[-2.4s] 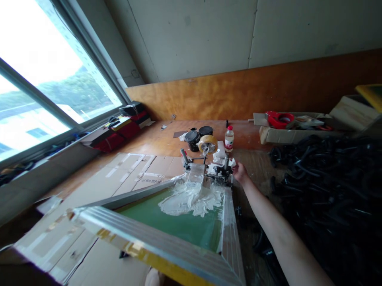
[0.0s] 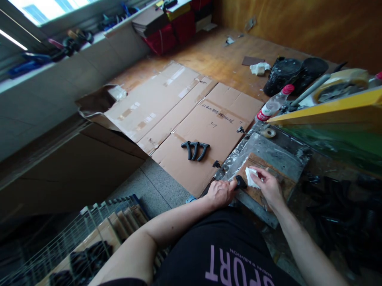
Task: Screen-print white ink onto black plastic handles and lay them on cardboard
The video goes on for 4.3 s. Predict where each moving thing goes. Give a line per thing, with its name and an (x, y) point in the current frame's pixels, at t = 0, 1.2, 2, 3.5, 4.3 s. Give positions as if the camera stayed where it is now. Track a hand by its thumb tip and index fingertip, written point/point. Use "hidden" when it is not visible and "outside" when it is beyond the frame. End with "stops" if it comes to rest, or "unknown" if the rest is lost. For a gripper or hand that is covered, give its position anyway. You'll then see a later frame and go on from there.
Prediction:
white wiping cloth: (252, 176) (243, 169) (310, 208) (286, 188) (315, 184)
black plastic handle: (240, 183) (237, 176) (268, 196) hidden hidden
left hand: (237, 192)/(233, 188) (233, 186)/(231, 181) (263, 205)/(253, 198) (290, 190)/(277, 188) (324, 178)/(309, 177)
right hand: (250, 175)/(249, 168) (241, 169)/(243, 164) (315, 209)/(318, 199) (299, 197)/(292, 188) (330, 188)/(319, 181)

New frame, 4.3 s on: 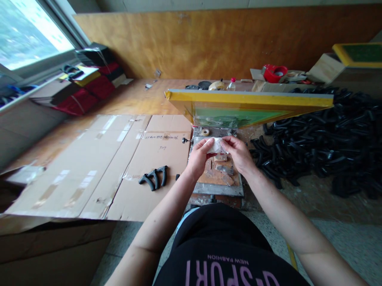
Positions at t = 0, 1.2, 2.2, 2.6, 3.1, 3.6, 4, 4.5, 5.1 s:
white wiping cloth: (217, 145) (223, 155) (222, 155) (221, 150) (223, 139) (222, 137) (221, 138) (221, 137) (222, 141)
left hand: (214, 139)/(215, 144) (223, 146)/(220, 148) (221, 144)/(219, 145) (220, 137)/(218, 139) (222, 125)/(219, 130) (220, 122)/(219, 126) (220, 123)/(218, 126) (219, 122)/(218, 124) (219, 128)/(218, 131)
right hand: (220, 143)/(220, 143) (221, 143)/(220, 143) (222, 143)/(224, 144) (219, 138)/(219, 137) (222, 124)/(222, 126) (222, 122)/(222, 123) (221, 123)/(222, 124) (221, 121)/(221, 123) (221, 128)/(221, 128)

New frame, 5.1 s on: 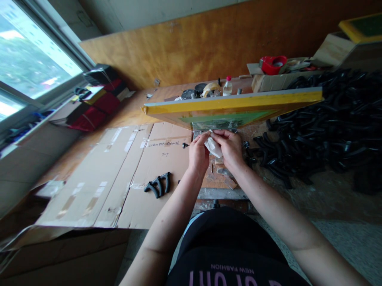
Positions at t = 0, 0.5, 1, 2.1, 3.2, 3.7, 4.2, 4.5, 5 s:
white wiping cloth: (214, 146) (216, 146) (216, 146) (217, 146) (246, 123) hidden hidden hidden hidden
black plastic handle: hidden hidden hidden hidden hidden hidden hidden (260, 135) (215, 163)
left hand: (210, 132)/(210, 135) (211, 127)/(211, 132) (211, 126)/(211, 130) (208, 127)/(209, 130) (187, 155)/(185, 156) (190, 153)/(187, 154) (177, 162)/(176, 160) (168, 163)/(167, 161) (172, 127)/(173, 129)
right hand: (210, 133)/(212, 133) (214, 132)/(215, 133) (214, 133)/(215, 132) (215, 133)/(216, 133) (250, 122)/(250, 119) (262, 140)/(262, 139) unknown

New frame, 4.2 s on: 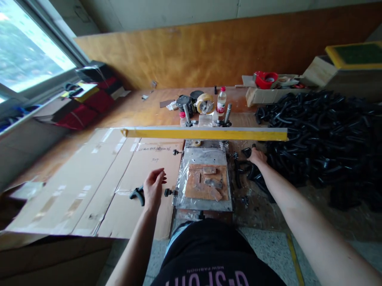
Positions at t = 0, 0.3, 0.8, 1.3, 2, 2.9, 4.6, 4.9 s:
aluminium screen-printing frame with yellow tape: (206, 133) (206, 133) (206, 133) (203, 176) (208, 175) (220, 135) (214, 175) (211, 175)
small ink-covered squeegee: (205, 121) (205, 121) (205, 121) (205, 121) (204, 177) (193, 125) (193, 125) (198, 156)
black plastic handle: hidden (243, 152) (199, 177) hidden hidden (124, 202) stops
left hand: (164, 172)/(164, 170) (154, 173)/(154, 170) (158, 141)/(160, 142) (161, 169)/(173, 170) (179, 184)/(180, 179) (148, 141)/(165, 139) (159, 165)/(173, 164) (180, 184)/(179, 177)

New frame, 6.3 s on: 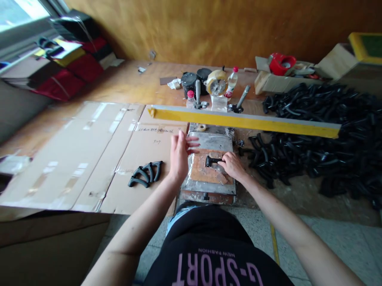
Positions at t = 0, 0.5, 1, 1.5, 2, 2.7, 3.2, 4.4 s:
black plastic handle: (214, 161) (136, 183) (128, 187) (128, 187) (123, 186) (127, 187) (120, 178) hidden
bunch of black plastic handles: (149, 172) (149, 172) (149, 172) (125, 175) (104, 174) (109, 171) (108, 166) (134, 104)
black plastic handle: hidden (243, 149) (229, 152) (222, 157) (216, 162) stops
left hand: (186, 134)/(194, 136) (148, 179)/(155, 182) (136, 181)/(140, 189) (150, 181)/(145, 176) (142, 185)/(137, 179) (137, 182)/(139, 183) (140, 177)/(135, 172) (147, 114)/(143, 108)
right hand: (219, 162)/(223, 162) (244, 153)/(241, 150) (234, 155)/(231, 150) (198, 167)/(195, 166) (151, 177)/(149, 173) (148, 173)/(149, 171) (149, 174)/(146, 170) (171, 181)/(168, 174)

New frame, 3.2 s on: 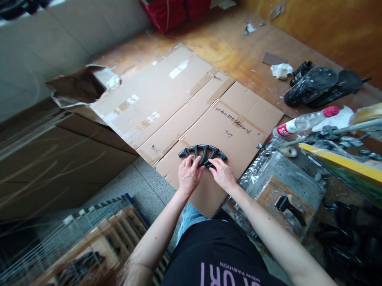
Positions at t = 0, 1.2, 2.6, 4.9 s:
aluminium screen-printing frame with yellow tape: (346, 168) (346, 168) (288, 199) outside
bunch of black plastic handles: (203, 154) (235, 78) (287, 110) (287, 110)
left hand: (203, 166)/(200, 156) (234, 94)/(234, 84) (329, 209)/(309, 197) unknown
right hand: (211, 168)/(208, 160) (216, 179)/(216, 169) unknown

